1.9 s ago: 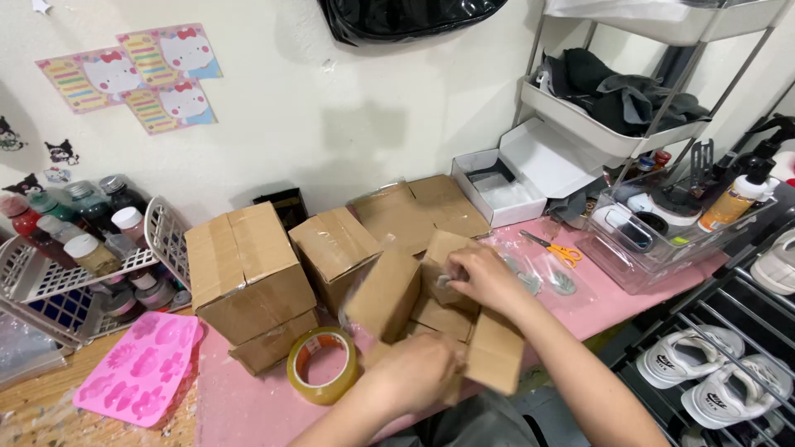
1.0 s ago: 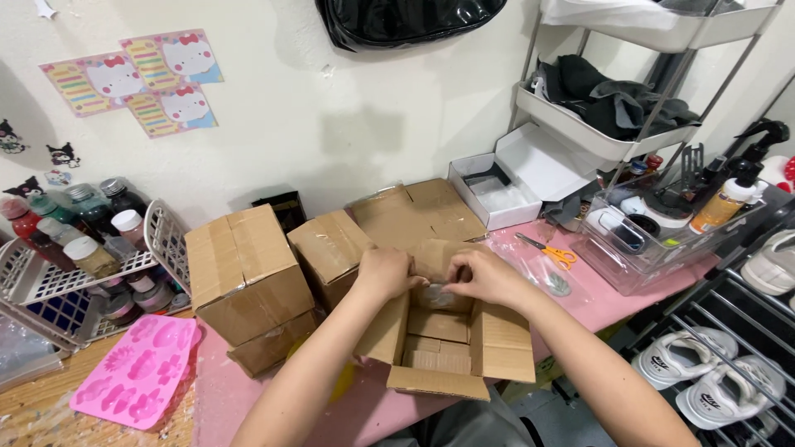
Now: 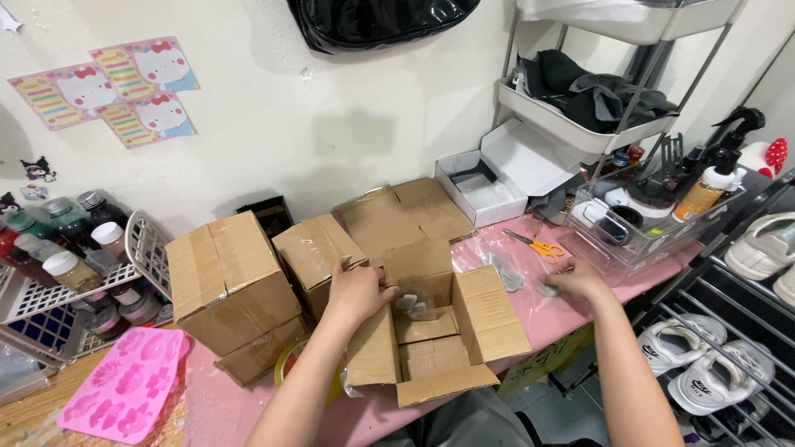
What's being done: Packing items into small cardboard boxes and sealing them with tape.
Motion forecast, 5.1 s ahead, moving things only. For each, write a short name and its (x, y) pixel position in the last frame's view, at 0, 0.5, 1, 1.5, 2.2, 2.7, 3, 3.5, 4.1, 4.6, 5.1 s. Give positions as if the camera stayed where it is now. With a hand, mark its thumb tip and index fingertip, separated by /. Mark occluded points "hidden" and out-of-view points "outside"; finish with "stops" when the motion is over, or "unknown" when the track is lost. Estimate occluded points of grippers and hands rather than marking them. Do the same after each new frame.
cardboard box with folding flaps: (430, 328) (430, 327) (424, 326) (419, 325) (420, 332) (391, 324) (413, 330) (421, 330) (419, 337) (407, 343) (421, 331)
clear packet with gray charm: (545, 286) (444, 288) (404, 301) (392, 311) stops
small black gift bag: (265, 214) (265, 214) (265, 214) (265, 214) (265, 214) (269, 217) (314, 186) (405, 318) (411, 308) stops
left hand: (394, 291)/(378, 291) (392, 293)/(385, 290) (399, 305)/(387, 279) (381, 287)/(366, 291) (384, 293)/(372, 286) (382, 292)/(372, 293) (379, 294)/(366, 295) (377, 294)/(368, 286) (378, 301)/(366, 275) (377, 306)/(359, 261) (374, 293)/(365, 296)
right hand: (542, 280)/(553, 272) (455, 290)/(453, 272) (418, 300)/(416, 287) (470, 244)/(472, 236) (354, 219)/(348, 206) (296, 222)/(295, 216) (334, 182)/(337, 175) (447, 316)/(453, 303) (383, 287)/(394, 272) (304, 261)/(299, 241) (480, 326)/(488, 284)

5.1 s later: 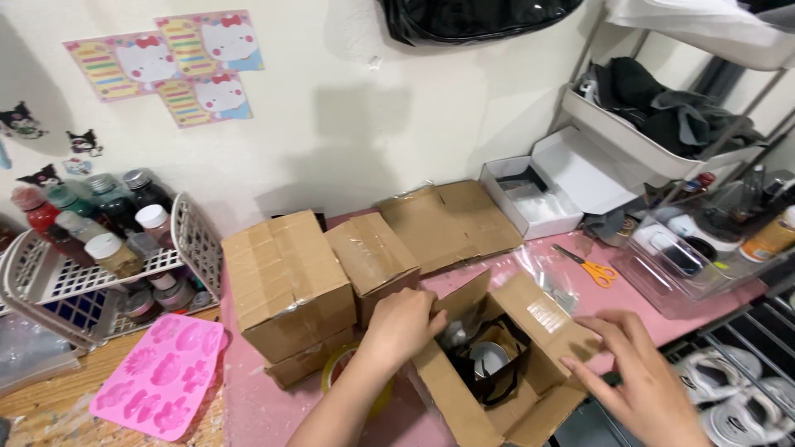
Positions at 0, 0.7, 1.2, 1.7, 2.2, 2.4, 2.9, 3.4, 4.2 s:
cardboard box with folding flaps: (499, 363) (504, 335) (501, 329) (493, 328) (491, 326) (492, 330) (493, 344) (495, 350) (486, 343)
left hand: (443, 314)/(431, 315) (465, 359)/(439, 331) (481, 386)/(482, 338) (486, 369)/(472, 332) (449, 271)/(435, 245) (472, 302)/(433, 234) (455, 308)/(472, 312) (481, 347)/(474, 335) (463, 332)/(434, 294)
right hand: (571, 365)/(580, 318) (555, 353)/(561, 325) (618, 418)/(525, 336) (532, 339)/(522, 324) (533, 366)/(530, 361) (525, 356)/(528, 345) (517, 336)/(521, 322) (524, 328)/(522, 323) (519, 316)/(528, 294)

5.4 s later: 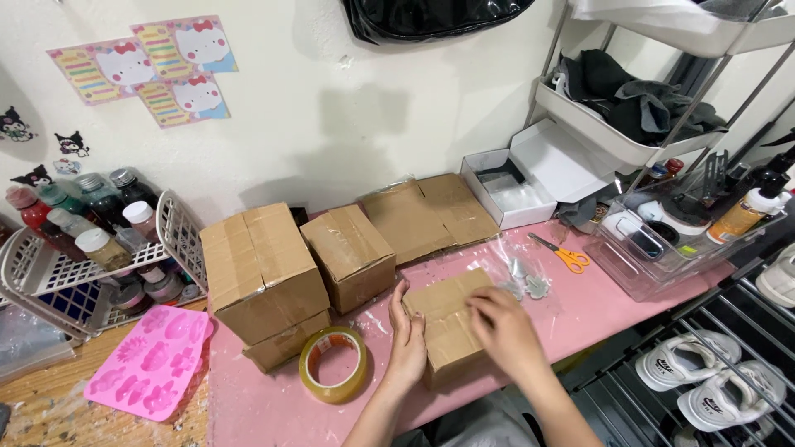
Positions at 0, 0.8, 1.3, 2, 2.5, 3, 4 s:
cardboard box with folding flaps: (455, 325) (473, 328) (482, 335) (473, 338) (483, 345) (486, 341) (459, 340)
left hand: (417, 316)/(402, 283) (439, 341)/(422, 306) (478, 356)/(472, 328) (458, 384)/(457, 355) (476, 396)/(478, 387) (484, 390)/(486, 362) (436, 344)/(403, 311)
right hand: (466, 318)/(465, 307) (497, 291)/(502, 280) (484, 305)/(494, 285) (490, 292)/(490, 289) (483, 288)/(485, 287) (485, 284)/(489, 285) (487, 293)/(497, 292)

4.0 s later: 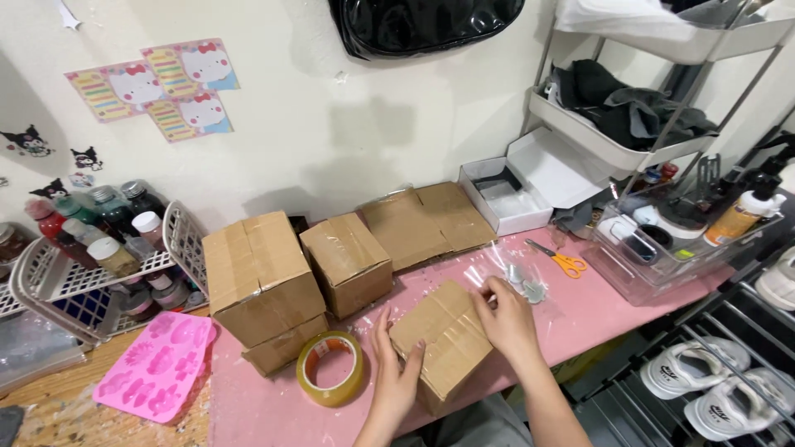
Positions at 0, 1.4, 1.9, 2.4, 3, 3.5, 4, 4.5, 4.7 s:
cardboard box with folding flaps: (445, 340) (443, 345) (436, 343) (428, 340) stops
pair of black gift bags: hidden hidden hidden hidden (279, 220) (276, 237) (361, 195) (468, 279) (460, 280)
large taped cardboard box: (262, 277) (262, 277) (262, 277) (262, 277) (253, 264) (213, 326) (248, 310) (250, 305) (253, 305)
small taped cardboard box: (347, 262) (347, 262) (347, 262) (346, 269) (361, 294) stops
left hand: (420, 343)/(390, 311) (401, 328)/(379, 291) (375, 345)/(371, 313) (295, 311)/(225, 292) (316, 298)/(213, 307) (278, 354)/(168, 403) (315, 348)/(210, 366) (316, 342)/(207, 366) (300, 352)/(184, 364)
right hand: (472, 294)/(482, 293) (478, 375)/(478, 324) (460, 405)/(471, 334) (311, 234)/(304, 215) (312, 261)/(325, 254) (287, 238)/(295, 229) (379, 181)/(383, 175) (484, 260)/(483, 252) (466, 258)/(463, 237)

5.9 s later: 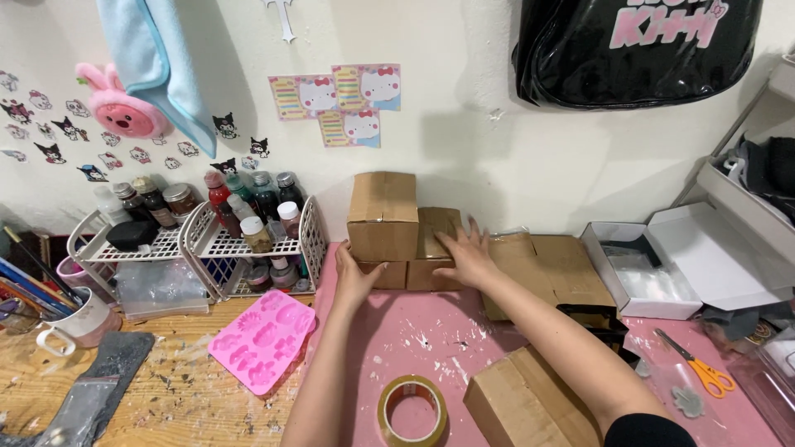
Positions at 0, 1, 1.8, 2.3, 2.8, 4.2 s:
cardboard box with folding flaps: (524, 402) (533, 405) (489, 338) (452, 215) (439, 210) (450, 204)
pair of black gift bags: (594, 333) (594, 333) (594, 333) (594, 333) (594, 333) (581, 360)
left hand: (385, 265)/(348, 240) (464, 366)/(460, 340) (444, 346)/(442, 340) (373, 227)/(319, 215) (373, 240)/(345, 217) (537, 401)/(506, 312)
right hand: (434, 273)/(438, 231) outside/(561, 385) (501, 389)/(517, 349) (451, 238)/(482, 210) (435, 242)/(456, 234) (619, 328)/(593, 312)

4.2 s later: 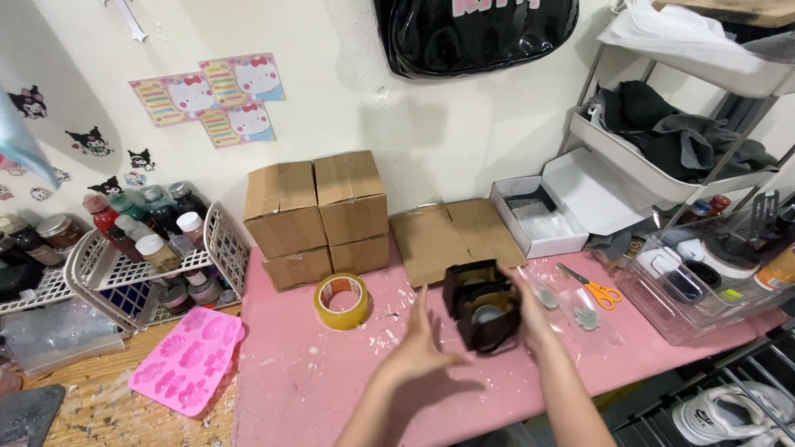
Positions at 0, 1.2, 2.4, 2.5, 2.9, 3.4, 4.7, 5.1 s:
pair of black gift bags: (482, 307) (358, 304) stops
flattened cardboard box: (455, 240) (455, 240) (453, 272) (440, 262) (481, 301) (492, 321) (479, 316) (491, 355)
left hand: (462, 355)/(425, 282) (423, 305)/(418, 281) (396, 312)/(398, 299) (391, 311)/(397, 299) (399, 317)/(407, 305) (417, 330)/(387, 286) (416, 340)/(427, 322) outside/(473, 377)
right hand: (521, 271)/(502, 263) (442, 231)/(446, 242) (487, 368)/(477, 350) (530, 362)/(527, 342) (536, 312)/(567, 272) (546, 338)/(571, 316) (510, 323)/(510, 301) (519, 352)/(499, 355)

